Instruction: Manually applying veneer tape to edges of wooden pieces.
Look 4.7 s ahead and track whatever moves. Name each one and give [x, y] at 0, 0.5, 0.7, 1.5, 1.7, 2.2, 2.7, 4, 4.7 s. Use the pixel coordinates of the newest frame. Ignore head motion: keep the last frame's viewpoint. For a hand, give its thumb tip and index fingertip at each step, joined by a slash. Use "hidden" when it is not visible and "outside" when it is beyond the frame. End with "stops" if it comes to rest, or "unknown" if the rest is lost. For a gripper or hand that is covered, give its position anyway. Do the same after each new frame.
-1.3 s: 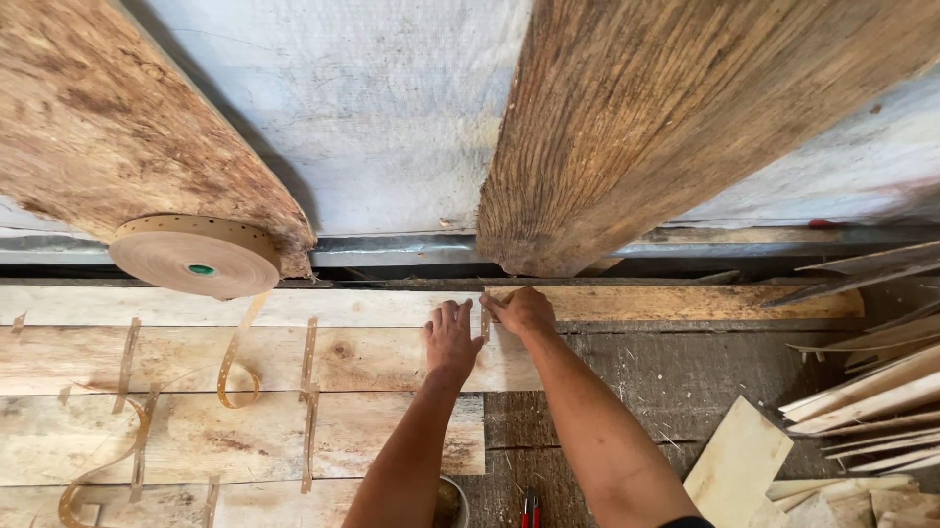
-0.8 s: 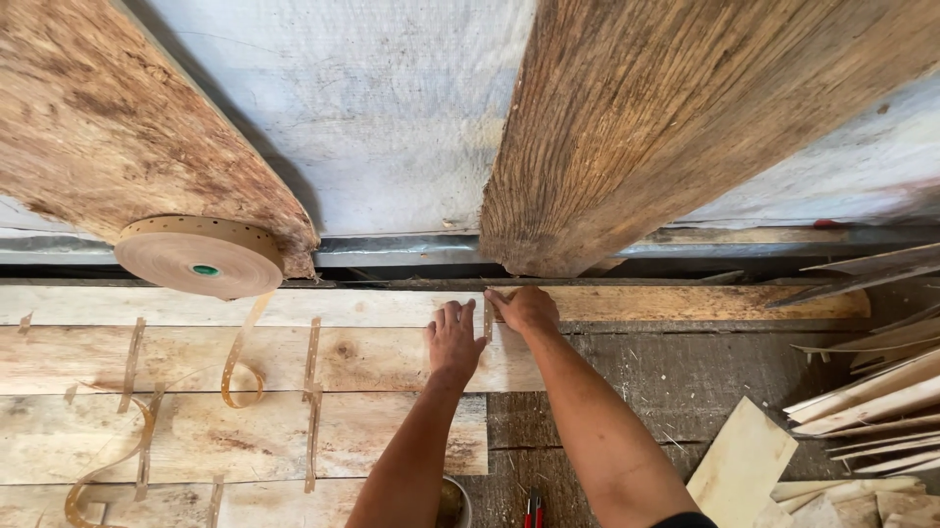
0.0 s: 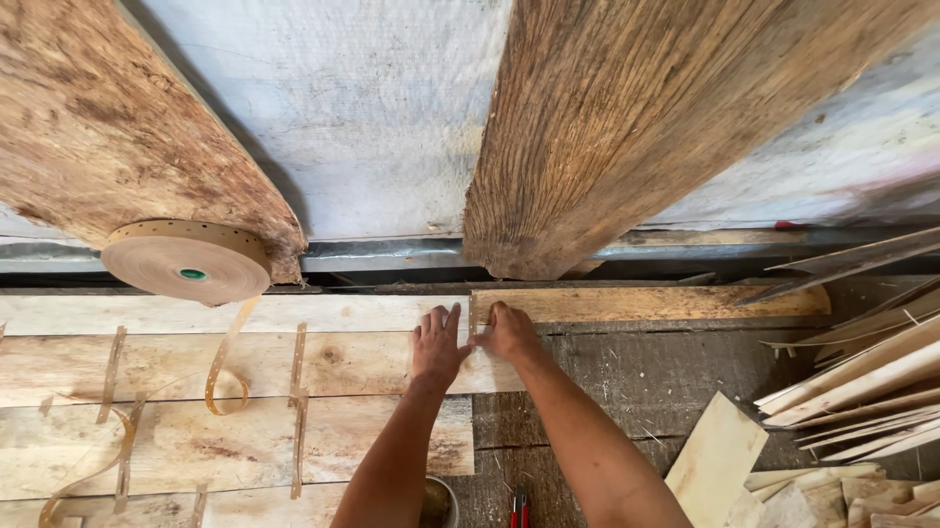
red utility knife: [519, 512] [519, 512] [519, 512] [519, 512] [519, 512] [516, 522] [522, 469] [466, 425] [475, 443]
left hand: [472, 351]/[454, 302] [474, 369]/[456, 322] [484, 378]/[466, 341] [408, 431]/[403, 404] [406, 430]/[403, 396] [416, 430]/[416, 389] [392, 441]/[406, 397] [401, 429]/[411, 385] [361, 460]/[374, 422]
right hand: [468, 344]/[493, 325] [460, 333]/[490, 324] [467, 334]/[490, 327] [457, 434]/[445, 409] [456, 435]/[450, 411] [497, 486]/[505, 461] [504, 502]/[518, 486] [458, 448]/[469, 412] [498, 458]/[504, 464]

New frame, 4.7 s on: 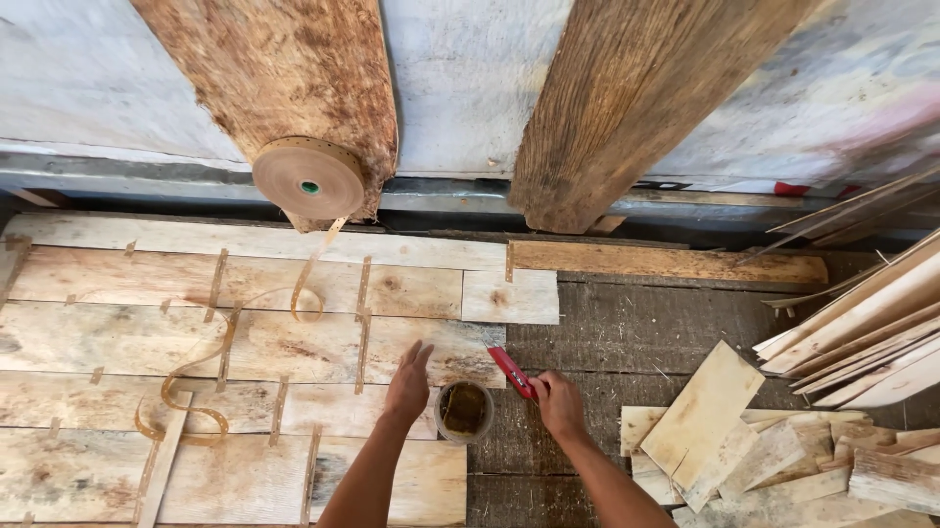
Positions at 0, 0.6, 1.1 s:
left hand: [418, 374]/[428, 344] [393, 419]/[401, 383] [399, 441]/[394, 413]
right hand: [531, 381]/[536, 388] [540, 425]/[549, 401] [545, 439]/[554, 419]

